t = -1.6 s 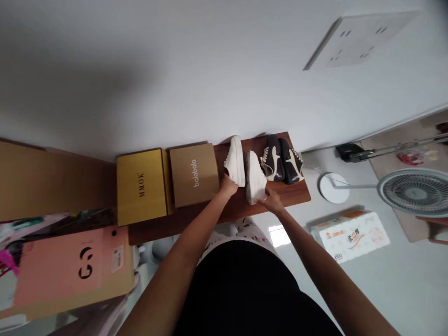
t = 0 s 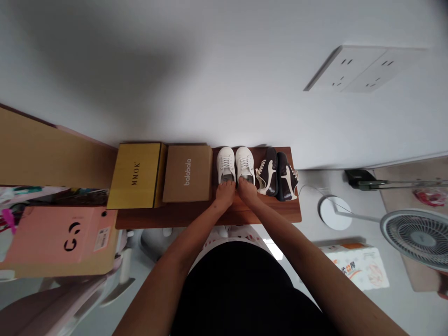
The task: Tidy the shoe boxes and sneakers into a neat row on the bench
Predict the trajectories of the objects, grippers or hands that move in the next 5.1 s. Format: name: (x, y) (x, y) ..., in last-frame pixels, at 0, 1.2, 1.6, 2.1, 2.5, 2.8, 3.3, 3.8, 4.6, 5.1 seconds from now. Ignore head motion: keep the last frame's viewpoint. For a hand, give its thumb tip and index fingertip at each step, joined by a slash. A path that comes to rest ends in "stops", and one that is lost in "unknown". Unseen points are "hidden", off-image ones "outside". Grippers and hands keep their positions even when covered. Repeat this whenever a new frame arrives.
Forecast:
yellow MMOK shoe box: (137, 175) (137, 175) (137, 175) (137, 175) (137, 175) (137, 175) (137, 175) (137, 175) (123, 176) (139, 180)
black sneaker with cream stripe: (286, 177) (285, 177) (290, 175) (287, 168) (285, 169) (283, 170) stops
left hand: (231, 188)/(233, 188) (266, 197)/(263, 190) (271, 196)/(272, 190) (271, 187)/(272, 187) (271, 187)/(272, 187) (270, 187)/(270, 188) (269, 188)/(270, 188) (260, 198)/(264, 194) (114, 206)/(112, 205) (146, 223)/(152, 213)
right hand: (240, 185)/(239, 186) (281, 199)/(288, 198) (284, 198)/(291, 198) (282, 193)/(282, 189) (281, 191)/(280, 188) (280, 191)/(279, 189) (280, 190)/(278, 188) (273, 194)/(275, 188) (193, 197)/(202, 196) (182, 204)/(181, 199)

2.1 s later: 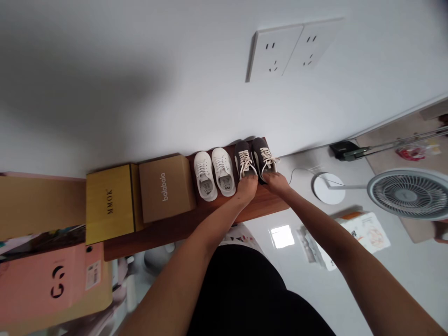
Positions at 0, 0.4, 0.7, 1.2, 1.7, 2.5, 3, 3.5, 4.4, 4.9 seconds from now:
yellow MMOK shoe box: (111, 202) (111, 202) (111, 202) (111, 202) (111, 202) (94, 208) (116, 206) stops
left hand: (252, 182)/(254, 181) (252, 182)/(254, 182) (252, 183)/(253, 182) (251, 183)/(253, 183) (240, 196)/(244, 192) (92, 241)/(90, 240) (135, 248)/(140, 236) (198, 222)/(203, 209) (205, 181)/(206, 182) (256, 186)/(258, 184)
right hand: (265, 185)/(264, 181) (264, 183)/(262, 181) (263, 183)/(262, 181) (263, 182)/(261, 180) (255, 188)/(256, 182) (173, 212)/(184, 208) (167, 220)/(165, 215) (217, 203)/(222, 192) (240, 197)/(239, 194) (264, 179)/(263, 178)

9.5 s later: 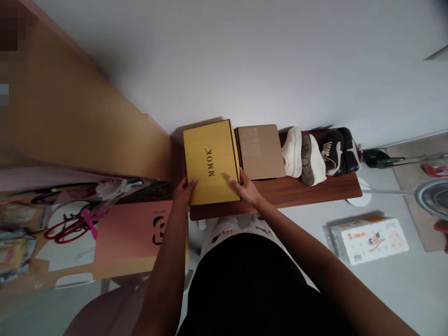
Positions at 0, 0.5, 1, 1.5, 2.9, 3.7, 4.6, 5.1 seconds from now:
left hand: (196, 180)/(192, 174) (198, 178)/(190, 172) (195, 175)/(183, 167) (250, 163)/(242, 160) (264, 175)/(249, 165) (247, 171)/(238, 167) (243, 173)/(236, 167) (272, 171)/(265, 161)
right hand: (231, 180)/(231, 168) (227, 177)/(228, 170) (237, 180)/(239, 172) (280, 161)/(280, 156) (280, 171)/(265, 169) (290, 169)/(282, 162) unknown

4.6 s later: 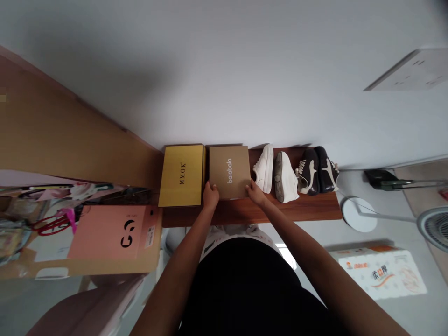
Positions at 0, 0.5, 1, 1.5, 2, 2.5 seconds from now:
white sneaker: (285, 177) (285, 177) (283, 177) (287, 174) (284, 167) (283, 166)
left hand: (215, 186)/(211, 180) (237, 185)/(234, 175) (272, 190)/(256, 176) (277, 187)/(269, 177) (273, 181)/(272, 179) (272, 180)/(270, 179)

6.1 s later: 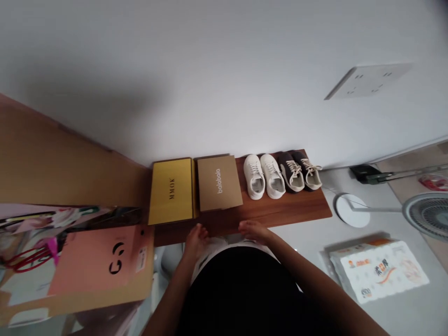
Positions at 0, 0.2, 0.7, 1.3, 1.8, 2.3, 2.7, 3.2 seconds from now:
brown balabala shoe box: (219, 182) (218, 180) (228, 188) (221, 176) stops
left hand: (200, 222)/(205, 225) (172, 213)/(175, 213) (181, 228)/(184, 224) (197, 241)/(198, 230) (264, 179)/(262, 181) (252, 179)/(250, 181) (303, 189)/(302, 189) unknown
right hand: (240, 221)/(240, 224) (230, 198)/(228, 203) (218, 219)/(216, 214) (233, 228)/(231, 220) (270, 184)/(268, 185) (281, 192)/(277, 193) (306, 184)/(304, 184) unknown

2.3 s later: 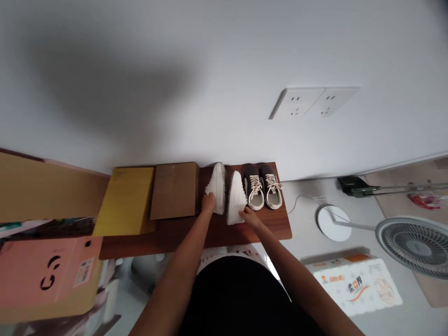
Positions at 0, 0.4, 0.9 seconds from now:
left hand: (210, 196)/(211, 196) (262, 211)/(262, 209) unknown
right hand: (238, 212)/(236, 212) (268, 204)/(267, 203) unknown

